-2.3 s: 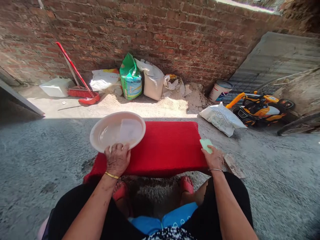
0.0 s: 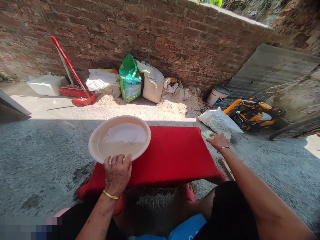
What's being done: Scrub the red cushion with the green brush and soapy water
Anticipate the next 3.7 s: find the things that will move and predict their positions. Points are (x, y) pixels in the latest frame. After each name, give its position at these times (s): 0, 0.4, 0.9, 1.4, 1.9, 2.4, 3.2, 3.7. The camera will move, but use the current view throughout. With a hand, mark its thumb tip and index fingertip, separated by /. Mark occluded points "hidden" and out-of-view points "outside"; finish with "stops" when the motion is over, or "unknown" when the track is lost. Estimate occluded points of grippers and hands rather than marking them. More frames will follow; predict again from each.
light green scrub brush: (208, 135) (171, 126) (193, 131) (161, 139) (204, 140) (164, 149) (167, 162) (216, 155)
left hand: (129, 161)/(131, 155) (128, 161)/(130, 155) (129, 162)/(131, 155) (128, 162)/(130, 155) (129, 160)/(130, 154) (137, 159)/(138, 152) stops
right hand: (206, 139)/(209, 136) (171, 129)/(173, 126) (192, 136)/(193, 133) (160, 146)/(159, 140) (205, 145)/(205, 140) (168, 155)/(166, 147) (169, 169)/(168, 160) (213, 159)/(217, 154)

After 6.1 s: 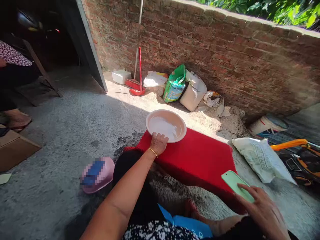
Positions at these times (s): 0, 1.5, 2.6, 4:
light green scrub brush: (238, 185) (244, 170) (193, 152) (214, 155)
left hand: (167, 142)/(167, 142) (168, 143)/(168, 140) (178, 141)/(178, 136) (215, 162)/(213, 151)
right hand: (231, 188)/(231, 181) (242, 171)/(243, 169) (192, 157)/(191, 150) (226, 172)/(226, 165)

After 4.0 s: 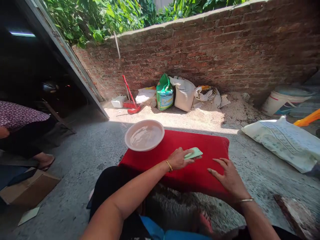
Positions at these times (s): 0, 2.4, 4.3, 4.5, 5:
light green scrub brush: (193, 154) (209, 152) (185, 133) (179, 130) (226, 147)
left hand: (193, 161)/(193, 149) (214, 159)/(207, 150) (189, 138)/(184, 134) (184, 133)/(179, 131) (230, 154)/(224, 147)
right hand: (211, 169)/(213, 162) (240, 169)/(238, 168) stops

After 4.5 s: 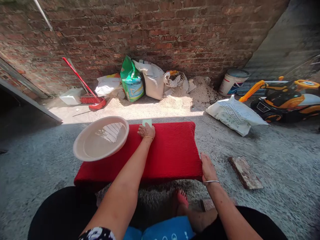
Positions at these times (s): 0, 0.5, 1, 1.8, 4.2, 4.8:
light green scrub brush: (147, 124) (191, 133) (191, 142) (171, 146) (141, 159) (191, 188)
left hand: (152, 126)/(147, 125) (194, 139)/(189, 133) (193, 150)/(189, 141) (173, 156)/(168, 145) (144, 168)/(140, 158) (190, 204)/(187, 186)

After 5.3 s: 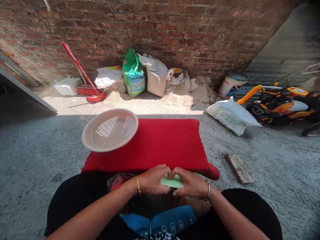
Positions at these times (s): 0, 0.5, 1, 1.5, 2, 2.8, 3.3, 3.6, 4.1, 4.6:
light green scrub brush: (173, 181) (177, 164) (175, 157) (194, 149) (211, 147) (142, 153) (182, 140) (152, 143) (158, 137) (197, 136)
left hand: (168, 189)/(172, 181) (131, 146)/(127, 137) (126, 145)/(126, 140) (125, 146)/(125, 142) (121, 145)/(120, 141) (121, 147)/(120, 148) stops
right hand: (174, 197)/(171, 180) (177, 172)/(178, 160) (173, 163)/(178, 154) (190, 155)/(196, 149) (205, 150)/(211, 147) (143, 159)/(144, 149) (178, 147)/(183, 142) (152, 149)/(155, 142) (156, 142)/(161, 136) (193, 138)/(199, 135)

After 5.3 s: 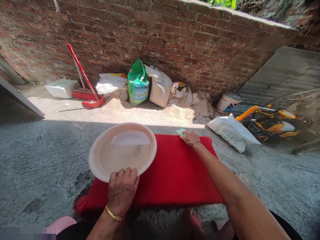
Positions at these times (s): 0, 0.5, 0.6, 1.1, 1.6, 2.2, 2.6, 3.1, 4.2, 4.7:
light green scrub brush: (182, 133) (175, 140) (165, 142) (229, 149) (169, 149) (192, 152) (207, 157) (187, 141) (158, 133) (211, 137)
right hand: (181, 136)/(183, 133) (175, 145)/(176, 139) (165, 148)/(165, 141) (223, 151)/(228, 149) (173, 156)/(171, 148) (194, 160)/(193, 152) (208, 164)/(206, 156) (186, 147)/(188, 141) (156, 136)/(160, 133) (208, 139)/(212, 138)

